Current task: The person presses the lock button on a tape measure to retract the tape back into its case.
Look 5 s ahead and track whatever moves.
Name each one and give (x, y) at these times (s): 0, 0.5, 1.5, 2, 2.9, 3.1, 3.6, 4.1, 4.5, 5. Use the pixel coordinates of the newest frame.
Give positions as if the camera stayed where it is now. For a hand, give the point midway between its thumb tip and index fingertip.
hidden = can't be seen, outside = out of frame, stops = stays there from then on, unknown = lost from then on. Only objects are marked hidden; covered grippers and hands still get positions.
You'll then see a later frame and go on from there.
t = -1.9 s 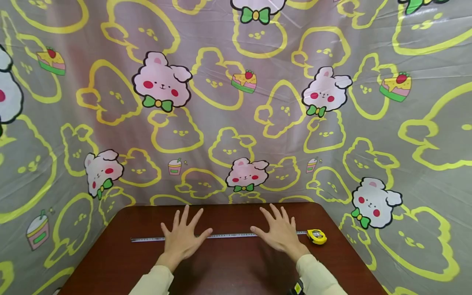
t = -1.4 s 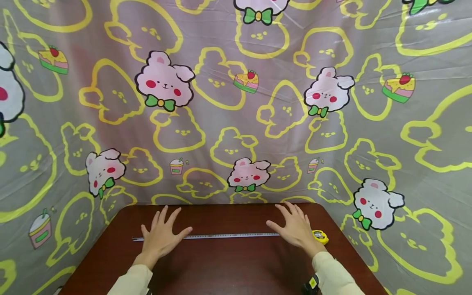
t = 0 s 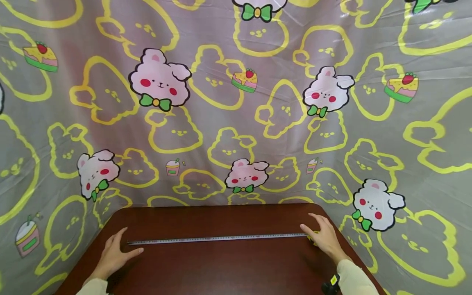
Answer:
yellow tape measure: (313, 237) (313, 237) (313, 232) (319, 226) (326, 213) (328, 213) (331, 212) (330, 213) (325, 213) (318, 213)
left hand: (133, 238) (127, 243) (131, 242) (130, 238) (116, 221) (115, 219) (117, 218) (118, 218) (120, 220) (123, 219)
right hand: (306, 220) (309, 231) (311, 235) (316, 228) (319, 213) (319, 212) (323, 212) (319, 212) (314, 211) (307, 211)

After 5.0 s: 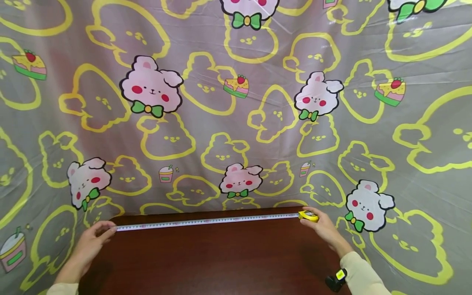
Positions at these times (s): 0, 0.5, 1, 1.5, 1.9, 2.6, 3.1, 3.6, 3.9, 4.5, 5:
yellow tape measure: (309, 216) (306, 217) (302, 218) (298, 218) (294, 219) (291, 220) (287, 221) (283, 222) (281, 222) (277, 222) (275, 221)
left hand: (115, 228) (118, 229) (122, 229) (125, 228) (128, 228) (134, 228) (137, 226) (139, 227) (140, 226) (143, 227) (147, 226)
right hand: (302, 214) (297, 215) (295, 217) (290, 218) (287, 219) (283, 221) (279, 221) (275, 223) (274, 224) (269, 223) (267, 223)

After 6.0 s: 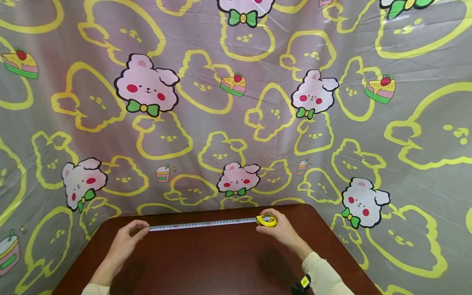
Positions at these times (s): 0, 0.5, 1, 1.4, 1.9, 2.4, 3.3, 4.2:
yellow tape measure: (267, 220) (265, 220) (262, 222) (259, 224) (255, 225) (251, 227) (242, 230) (234, 231)
left hand: (149, 227) (154, 227) (158, 226) (164, 226) (171, 227) (177, 226) (191, 229) (201, 229)
right hand: (259, 222) (257, 222) (254, 223) (250, 225) (246, 227) (243, 228) (234, 231) (226, 232)

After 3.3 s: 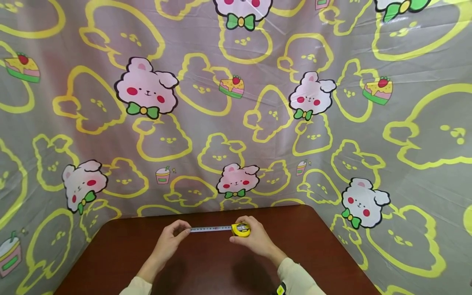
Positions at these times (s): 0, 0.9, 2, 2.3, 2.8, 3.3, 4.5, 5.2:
yellow tape measure: (241, 230) (233, 231) (228, 234) (228, 236) (225, 236) (226, 236) (230, 252) (230, 255)
left hand: (190, 230) (200, 230) (214, 231) (216, 232) (217, 232) (216, 231) (210, 232) (207, 235)
right hand: (233, 232) (224, 233) (220, 236) (219, 237) (217, 238) (217, 237) (223, 254) (223, 257)

